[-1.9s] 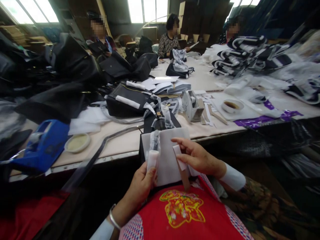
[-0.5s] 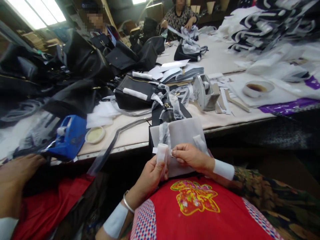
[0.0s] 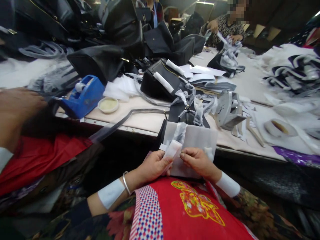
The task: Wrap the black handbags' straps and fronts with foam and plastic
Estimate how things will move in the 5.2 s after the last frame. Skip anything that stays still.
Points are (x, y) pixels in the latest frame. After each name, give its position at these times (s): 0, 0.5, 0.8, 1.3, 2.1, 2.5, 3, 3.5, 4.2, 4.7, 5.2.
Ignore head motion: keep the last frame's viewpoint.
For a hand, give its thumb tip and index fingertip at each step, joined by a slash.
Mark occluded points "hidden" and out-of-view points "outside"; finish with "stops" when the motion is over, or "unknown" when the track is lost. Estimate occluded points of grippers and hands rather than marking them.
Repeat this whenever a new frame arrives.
white paper strip: (169, 149) (164, 148) (164, 149) (163, 148) (166, 154) (168, 155) (169, 156) (170, 158) (172, 154) stops
left hand: (174, 156)/(171, 165) (171, 153)/(171, 160) (171, 153)/(172, 157) (173, 151)/(171, 158) (174, 159)/(175, 152) (176, 158)/(178, 158) (174, 157)/(175, 159) (174, 160)/(175, 162) (177, 156)/(176, 158) unknown
right hand: (178, 155)/(183, 162) (174, 154)/(176, 161) (173, 154)/(177, 161) (187, 167)/(180, 164) (166, 151)/(168, 157) (171, 154)/(165, 146) (169, 154)/(171, 156) (178, 163)/(170, 157) (261, 108)/(257, 106) unknown

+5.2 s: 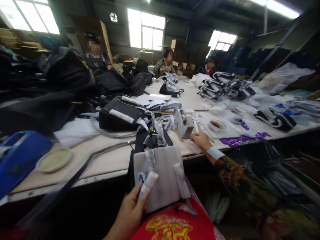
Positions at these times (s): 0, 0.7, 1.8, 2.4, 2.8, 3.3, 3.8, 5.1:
white paper strip: (146, 189) (149, 187) (146, 187) (146, 187) (147, 183) (148, 190) hidden (146, 187)
left hand: (149, 190)/(150, 188) (150, 193)/(151, 187) (148, 192)/(151, 192) (148, 191)/(150, 196) (150, 189)/(149, 199) (155, 200)/(153, 193) (152, 188)/(149, 184) (149, 198)/(137, 180)
right hand: (189, 132)/(190, 136) (151, 191)/(154, 201) (152, 190)/(151, 193) (151, 188)/(147, 193) (153, 193)/(142, 192) (152, 183)/(151, 176) (149, 180)/(153, 182) (184, 178)/(178, 181)

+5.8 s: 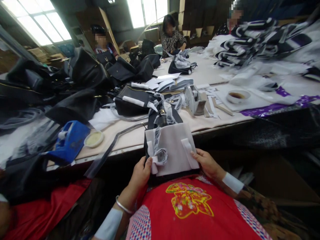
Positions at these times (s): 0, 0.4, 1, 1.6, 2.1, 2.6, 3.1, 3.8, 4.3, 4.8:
plastic-wrapped black strap: (169, 113) (169, 113) (166, 110) (169, 87) (164, 70) (164, 33) (162, 45) (124, 7) outside (156, 106)
left hand: (150, 157)/(151, 157) (141, 149)/(140, 146) (170, 128)/(172, 126) (167, 91)/(165, 97) (147, 85)/(146, 83) (151, 83)/(148, 79) (188, 93)/(187, 101) outside unknown
right hand: (192, 152)/(188, 153) (188, 153)/(184, 151) (163, 102)/(165, 105) (172, 104)/(174, 98) (178, 91)/(178, 96) (189, 45)/(170, 64) (164, 53)/(161, 67) (143, 127)/(143, 118) (160, 98)/(161, 104) unknown

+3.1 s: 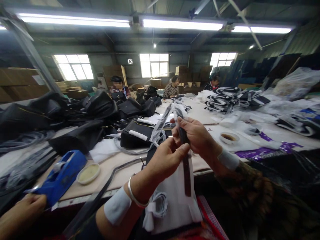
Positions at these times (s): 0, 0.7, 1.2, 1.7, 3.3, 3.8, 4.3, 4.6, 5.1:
plastic-wrapped black strap: (174, 112) (154, 92) (124, 76) (163, 144) (174, 152) (181, 158) (165, 147) (163, 148) (165, 151)
left hand: (192, 144)/(191, 147) (164, 86)/(173, 92) unknown
right hand: (175, 117)/(172, 122) (149, 164)/(150, 155) (165, 136)/(164, 140) unknown

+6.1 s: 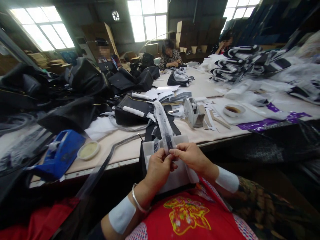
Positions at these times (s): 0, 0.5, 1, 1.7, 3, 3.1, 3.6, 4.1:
plastic-wrapped black strap: (164, 127) (167, 125) (164, 125) (160, 127) (167, 126) (168, 128) (155, 131) (166, 131)
left hand: (175, 154)/(174, 157) (171, 150)/(171, 155) (167, 145)/(166, 150) (166, 151)/(166, 152) (168, 155)/(169, 164) (169, 159)/(172, 164) (166, 155)/(166, 163) (171, 159)/(175, 163)
right hand: (170, 151)/(175, 159) (171, 152)/(175, 160) (173, 156)/(167, 150) (171, 150)/(172, 155) (171, 162)/(172, 165) (172, 161)/(172, 163) (169, 163)/(171, 168) (168, 151)/(169, 156)

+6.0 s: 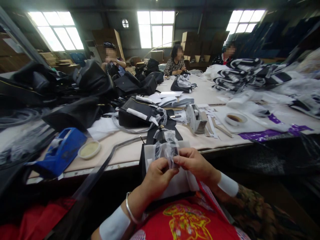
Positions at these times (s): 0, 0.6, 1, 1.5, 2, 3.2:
plastic-wrapped black strap: (171, 148) (172, 150) (173, 152) stops
left hand: (177, 168)/(176, 170) (173, 163)/(172, 170) (179, 169)/(180, 170) (176, 157)/(178, 162) (179, 159)/(176, 166) (175, 161)/(174, 168)
right hand: (172, 159)/(174, 164) (178, 159)/(179, 167) (175, 156)/(177, 162) (176, 165)/(174, 169) (174, 147)/(170, 147) (191, 191)/(190, 188)

